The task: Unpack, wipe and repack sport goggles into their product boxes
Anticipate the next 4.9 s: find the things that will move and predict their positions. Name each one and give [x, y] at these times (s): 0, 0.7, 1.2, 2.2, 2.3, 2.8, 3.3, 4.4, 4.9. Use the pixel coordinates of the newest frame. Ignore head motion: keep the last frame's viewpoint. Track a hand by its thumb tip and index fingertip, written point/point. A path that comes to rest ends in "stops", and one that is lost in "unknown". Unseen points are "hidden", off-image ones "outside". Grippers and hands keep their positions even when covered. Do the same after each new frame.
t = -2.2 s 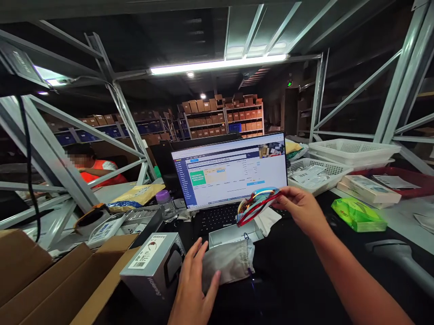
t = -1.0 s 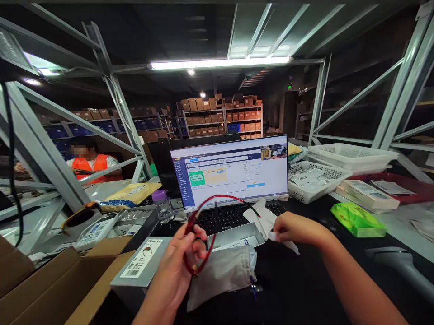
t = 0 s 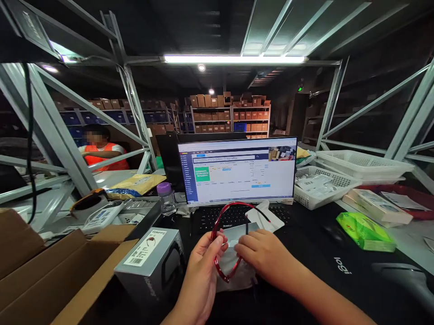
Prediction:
red-framed sport goggles: [227, 248] [242, 233] [232, 239] [230, 237] [228, 235] [228, 234] [226, 232] [220, 233] [219, 236]
light grey cleaning cloth: [264, 217] [264, 217] [264, 217] [264, 217] [266, 218] [283, 213] [265, 213] [250, 242] [241, 254]
left hand: [220, 234]/[223, 233] [229, 251]/[216, 219] [224, 247]/[222, 225] [220, 244]/[221, 225] [216, 240]/[215, 217] [215, 241]/[218, 220] [213, 243]/[214, 222] stops
right hand: [241, 253]/[234, 252] [265, 215]/[259, 219] [256, 223]/[252, 231] [267, 230]/[271, 227] [267, 234]/[269, 229] [288, 199]/[287, 205] [276, 203]/[265, 208] [261, 235]/[255, 243] [252, 253]/[247, 260]

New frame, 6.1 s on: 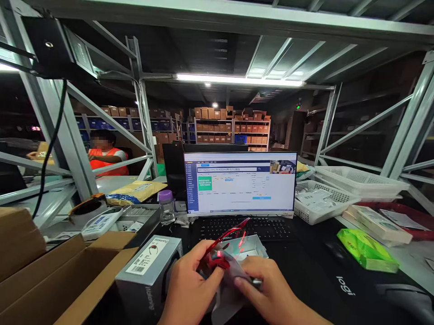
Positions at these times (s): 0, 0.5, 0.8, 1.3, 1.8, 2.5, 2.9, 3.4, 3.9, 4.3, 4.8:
red-framed sport goggles: [222, 251] [225, 247] [238, 249] [249, 260] [243, 255] [248, 257] [243, 258] [237, 246] [230, 249] [242, 248] [249, 256]
light grey cleaning cloth: [232, 284] [248, 257] [247, 264] [264, 273] [252, 275] [267, 272] [253, 275] [267, 254] [263, 257] [251, 269] [265, 269]
left hand: [217, 261]/[221, 251] [215, 257]/[218, 235] [231, 266]/[227, 233] [235, 274]/[244, 247] [234, 271]/[237, 243] [233, 272]/[240, 244] [236, 272]/[236, 248] [230, 258]/[229, 235] [225, 257]/[221, 234] [231, 262]/[230, 236] [237, 271]/[242, 244]
right hand: [232, 288]/[231, 290] [258, 250]/[249, 243] [257, 276]/[241, 271] [260, 250]/[279, 261] [245, 271]/[268, 283] [262, 248]/[278, 258] [247, 273]/[274, 298] [272, 232]/[289, 246] [264, 243]/[282, 256] [249, 266]/[267, 276] [262, 243]/[277, 262]

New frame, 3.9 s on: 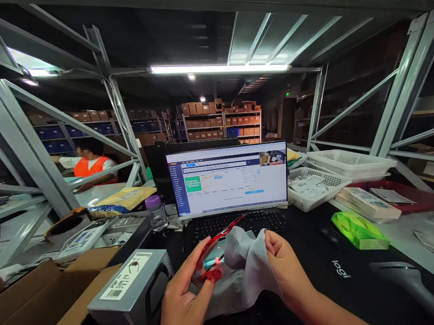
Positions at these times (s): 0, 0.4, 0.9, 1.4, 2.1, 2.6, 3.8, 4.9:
red-framed sport goggles: [217, 256] [229, 255] [235, 264] [232, 264] [225, 286] [221, 296] [225, 298] [229, 302]
light grey cleaning cloth: [251, 262] [238, 278] [252, 277] [249, 276] [256, 295] [242, 319] outside outside
left hand: [211, 267]/[206, 241] [218, 271]/[216, 243] [225, 281]/[227, 252] [220, 277]/[228, 247] [208, 286]/[220, 260] [217, 284]/[232, 275] [217, 296]/[230, 287] [210, 298]/[226, 282]
right hand: [251, 248]/[273, 257] [236, 275]/[257, 283] [247, 250]/[266, 265] [247, 240]/[266, 250] [248, 281]/[276, 283] [236, 289]/[259, 296] [239, 312]/[266, 307] outside/[291, 322]

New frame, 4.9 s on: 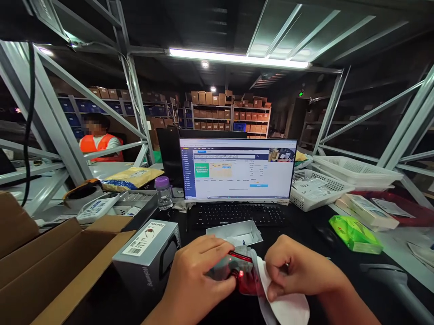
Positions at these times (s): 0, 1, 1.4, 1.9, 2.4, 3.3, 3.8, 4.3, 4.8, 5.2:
red-framed sport goggles: [237, 269] [234, 267] [232, 260] [233, 259] [229, 251] [233, 261] [227, 254] [244, 232] [247, 246] [261, 243]
light grey cleaning cloth: [279, 300] [264, 272] [247, 282] [268, 276] [266, 266] [242, 279] [253, 290] [250, 261] [246, 282] [277, 264]
left hand: [221, 264]/[237, 252] [216, 267]/[228, 255] [225, 259]/[238, 254] [212, 252]/[224, 240] [208, 247]/[219, 237] [224, 260]/[235, 250] [221, 247]/[222, 216] [220, 250]/[221, 227] [236, 265]/[237, 246] [236, 261]/[255, 257]
right hand: [266, 305]/[290, 291] [262, 283]/[286, 268] [234, 271]/[259, 271] [262, 282]/[283, 262] [265, 261]/[268, 246] [243, 273]/[254, 280] [248, 268]/[263, 270] [255, 249]/[274, 243] [249, 275]/[265, 284] [277, 229]/[294, 235]

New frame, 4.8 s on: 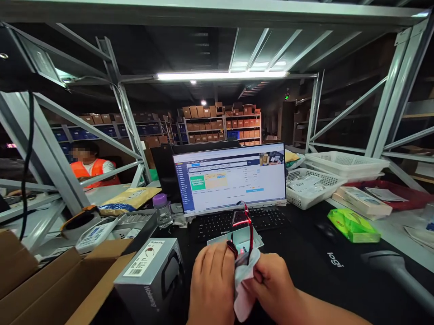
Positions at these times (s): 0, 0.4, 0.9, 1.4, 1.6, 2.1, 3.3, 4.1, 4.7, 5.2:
red-framed sport goggles: [242, 250] [254, 245] [240, 251] [239, 251] [238, 243] [238, 243] [241, 245] [236, 262] [242, 280] [245, 282]
light grey cleaning cloth: [245, 285] [270, 263] [243, 276] [241, 277] [248, 269] [241, 276] [255, 258] [260, 299] [266, 303] [282, 294]
left hand: [232, 270]/[233, 252] [233, 266]/[251, 259] [225, 270]/[232, 261] [224, 266]/[229, 262] [230, 266]/[234, 257] [224, 263]/[228, 254] [228, 259]/[235, 257] [239, 274]/[245, 280] [236, 274]/[238, 287] [232, 282]/[237, 288]
right hand: [247, 279]/[262, 285] [265, 230]/[285, 233] [236, 278]/[265, 279] [235, 277]/[263, 284] [247, 254]/[269, 251] [233, 269]/[258, 273] [251, 238]/[265, 237] [246, 283]/[268, 273] [258, 295]/[271, 285] [268, 298]/[286, 272]

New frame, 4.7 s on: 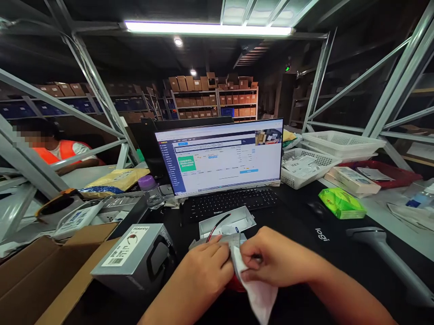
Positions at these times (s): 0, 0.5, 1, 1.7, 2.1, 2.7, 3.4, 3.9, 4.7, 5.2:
red-framed sport goggles: [232, 265] [235, 269] [240, 264] [241, 261] [233, 252] [250, 264] [224, 245] [226, 237] [234, 242] [229, 228]
light grey cleaning cloth: [256, 287] [274, 280] [274, 278] [269, 274] [256, 299] [283, 268] [286, 214] [252, 258] [256, 254] [231, 261]
left hand: [226, 261]/[228, 272] [222, 269]/[227, 274] [225, 263]/[230, 265] [229, 265]/[233, 265] [232, 264]/[233, 271] [234, 266]/[240, 267] [206, 256]/[212, 257] [222, 250]/[226, 243] [228, 264]/[230, 250] [221, 262]/[220, 246]
right hand: [248, 278]/[262, 270] [259, 283]/[279, 258] [258, 277]/[279, 253] [258, 283]/[279, 254] [247, 277]/[263, 274] [281, 268]/[291, 235] [287, 185]/[295, 198] [238, 241]/[241, 231] [248, 233]/[268, 227] [231, 256]/[254, 248]

